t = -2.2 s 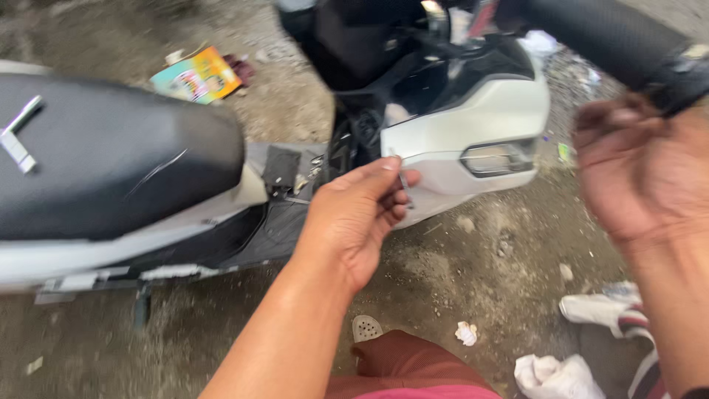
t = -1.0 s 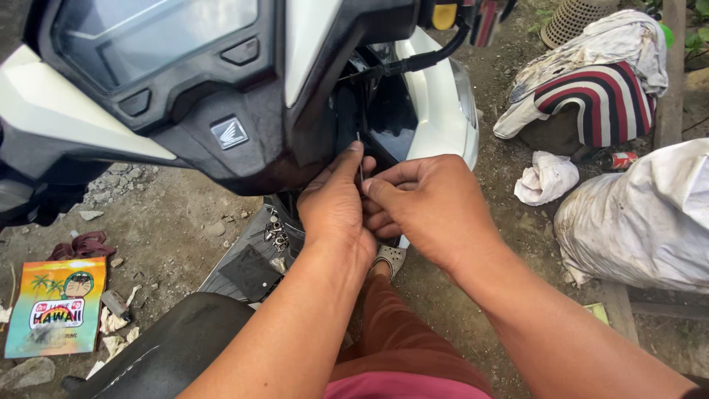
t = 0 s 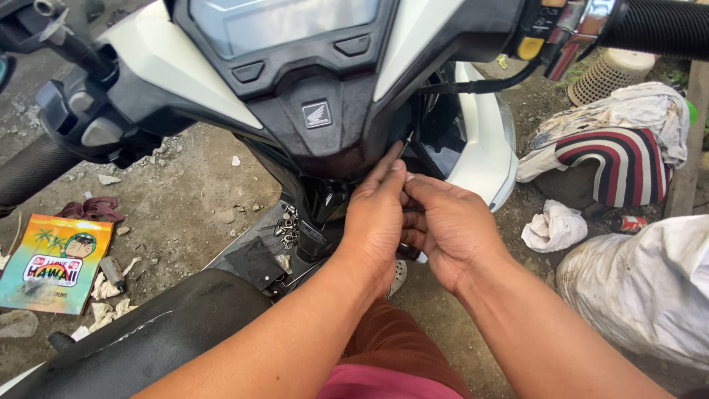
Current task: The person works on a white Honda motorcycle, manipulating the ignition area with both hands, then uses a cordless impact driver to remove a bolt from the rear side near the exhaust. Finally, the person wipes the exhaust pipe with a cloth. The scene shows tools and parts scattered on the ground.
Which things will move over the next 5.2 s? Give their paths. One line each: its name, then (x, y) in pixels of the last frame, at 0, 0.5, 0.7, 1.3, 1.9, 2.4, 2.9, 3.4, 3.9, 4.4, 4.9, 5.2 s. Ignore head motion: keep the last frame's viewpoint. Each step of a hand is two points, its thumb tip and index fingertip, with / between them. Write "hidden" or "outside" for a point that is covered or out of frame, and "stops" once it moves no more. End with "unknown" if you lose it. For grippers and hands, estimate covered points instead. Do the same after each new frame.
small metal hex key: (403, 152) (408, 149) (408, 147) (409, 142) (415, 141) (422, 138) (415, 155) (434, 138) (436, 135) (441, 137) (438, 132) (435, 131)
left hand: (401, 162)/(408, 143) (400, 163)/(418, 170) (401, 161)/(415, 162) (402, 158)/(412, 157) (409, 155)/(413, 155) (419, 148)/(417, 142) (411, 157)/(411, 165) (438, 142)/(430, 136) (442, 144)/(423, 138) (434, 143)/(432, 128) (430, 144)/(427, 133) (433, 135)/(422, 127)
right hand: (412, 179)/(398, 183) (415, 173)/(401, 175) (415, 167)/(400, 173) (434, 162)/(469, 112) (435, 157)/(459, 111) (437, 152)/(465, 108) (441, 159)/(473, 112) (443, 154)/(472, 110) (437, 153)/(471, 113) (440, 157)/(473, 113) (435, 151)/(483, 94) (432, 148)/(472, 84)

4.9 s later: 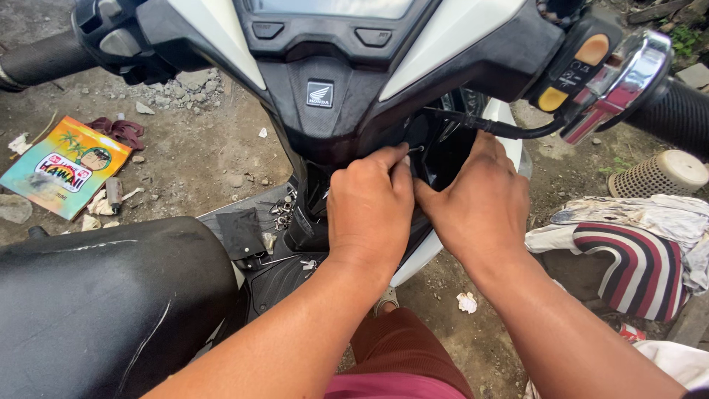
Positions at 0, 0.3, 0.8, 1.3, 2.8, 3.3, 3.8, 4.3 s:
small metal hex key: (414, 151) (412, 149) (408, 149) (421, 163) (399, 149) (400, 147) (409, 146) (409, 143)
left hand: (402, 159)/(406, 149) (406, 152)/(403, 141) (402, 150)/(405, 127) (399, 165)/(418, 151) (393, 171)/(410, 152) (418, 163)/(415, 165) (408, 150)/(407, 143) (409, 155)/(398, 150)
right hand: (411, 170)/(475, 130) (412, 168)/(472, 119) (406, 162)/(481, 109) (411, 174)/(485, 110) (410, 181)/(465, 125) (421, 168)/(411, 146) (415, 158)/(415, 151) (416, 152)/(417, 144)

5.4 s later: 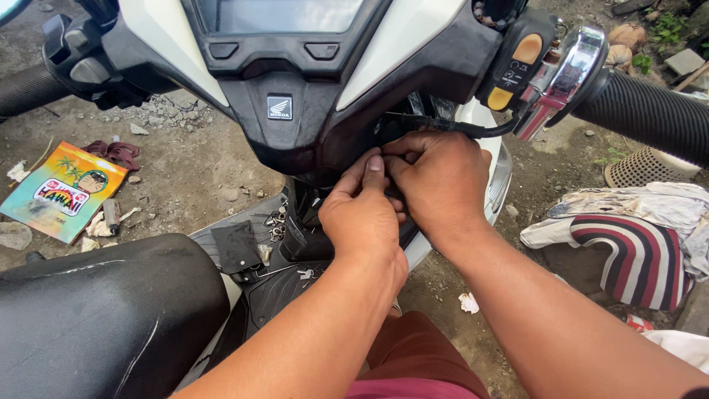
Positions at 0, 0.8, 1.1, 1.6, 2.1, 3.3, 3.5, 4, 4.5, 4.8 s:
small metal hex key: (382, 156) (381, 159) (385, 158) (378, 151) (388, 170) (383, 159) (372, 160) (386, 150) (385, 156) (377, 156)
left hand: (377, 156)/(384, 149) (374, 154)/(385, 160) (384, 157)/(387, 160) (378, 157)/(382, 161) (378, 166)/(387, 154) (393, 153)/(378, 146) (383, 157)/(380, 153) (380, 150)/(386, 143) (378, 160)/(374, 153) (382, 158)/(374, 153)
right hand: (389, 159)/(387, 149) (385, 161)/(387, 157) (387, 161)/(388, 150) (388, 159)/(389, 151) (393, 164)/(390, 150) (390, 158)/(384, 147) (390, 154)/(388, 149) (386, 163)/(385, 142) (390, 166)/(396, 130) (392, 161)/(386, 140)

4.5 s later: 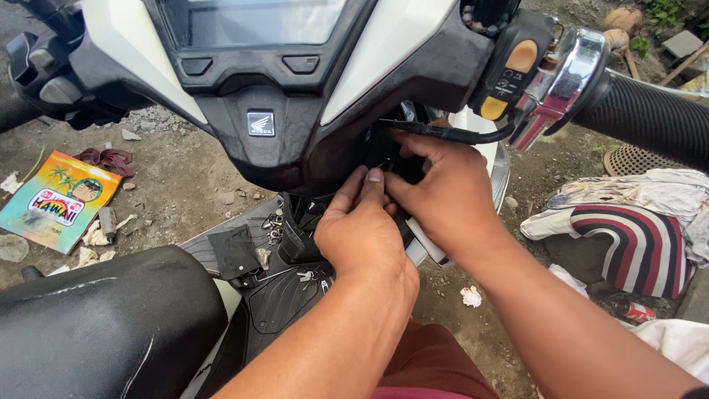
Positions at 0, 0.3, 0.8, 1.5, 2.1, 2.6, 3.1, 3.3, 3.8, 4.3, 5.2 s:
small metal hex key: (382, 165) (374, 165) (389, 178) (380, 158) (370, 172) (370, 162) (373, 168) (375, 159) (380, 161) (377, 160) (383, 166)
right hand: (387, 176)/(393, 139) (390, 170)/(383, 149) (393, 174)/(390, 159) (387, 170)/(390, 160) (389, 168)/(386, 157) (386, 172)/(382, 150) (393, 173)/(392, 162) (392, 171)/(388, 155) (388, 170)/(391, 160) (384, 168)/(389, 163) (403, 177)/(397, 140)

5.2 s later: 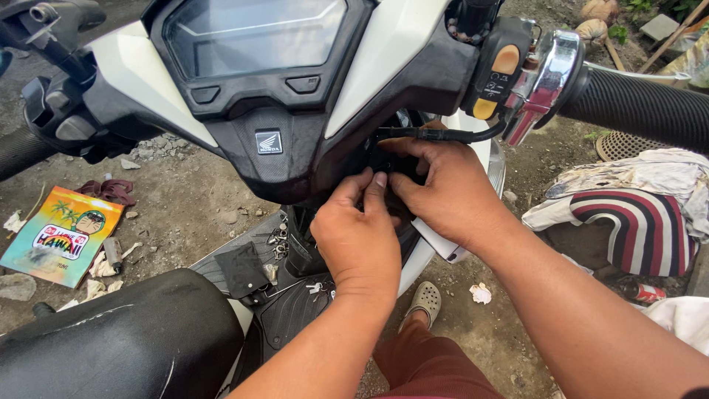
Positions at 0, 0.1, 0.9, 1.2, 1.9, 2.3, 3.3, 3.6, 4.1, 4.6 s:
small metal hex key: (374, 173) (372, 174) (374, 182) (348, 216) (297, 283) (271, 318) hidden hidden (315, 277) (374, 211)
left hand: (380, 176)/(375, 176) (380, 174)/(374, 172) (374, 192)/(372, 177) (368, 199)/(370, 197) (288, 269)/(294, 264) (267, 323)/(273, 312) (288, 318)/(291, 313) (286, 323)/(289, 317) (313, 303)/(316, 293) (376, 230)/(355, 212)
right hand: (396, 181)/(386, 146) (394, 179)/(386, 145) (387, 184)/(380, 167) (378, 183)/(375, 175) (340, 243)/(329, 229) (312, 302)/(310, 298) (311, 269)/(312, 267) (296, 305)/(297, 302) (325, 316)/(314, 304) (371, 203)/(386, 196)

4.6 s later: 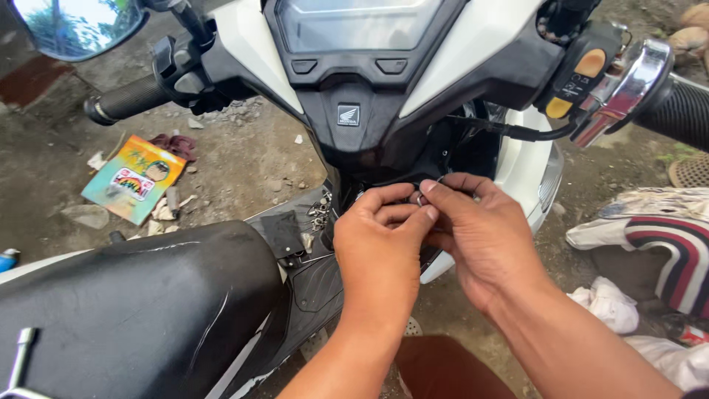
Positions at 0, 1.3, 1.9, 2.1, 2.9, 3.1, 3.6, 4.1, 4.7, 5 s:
small metal hex key: (430, 188) (434, 158) (420, 157) (433, 154) (438, 150) (448, 165) (426, 153) (430, 156) (420, 162) (425, 156)
left hand: (431, 205)/(412, 187) (419, 166)/(425, 171) (413, 157)/(421, 167) (423, 154)/(429, 164) (430, 146)/(439, 152) (434, 148)/(439, 152) (410, 174)/(418, 144) (427, 158)/(420, 163) (412, 168)/(413, 178) (419, 152)/(417, 160)
right hand: (429, 180)/(440, 177) (444, 161)/(442, 165) (433, 159)/(432, 167) (436, 161)/(430, 168) (458, 172)/(437, 162) (464, 170)/(450, 146) (479, 187)/(479, 138) (448, 165)/(439, 145) (465, 155)/(457, 143) (464, 155)/(455, 144)

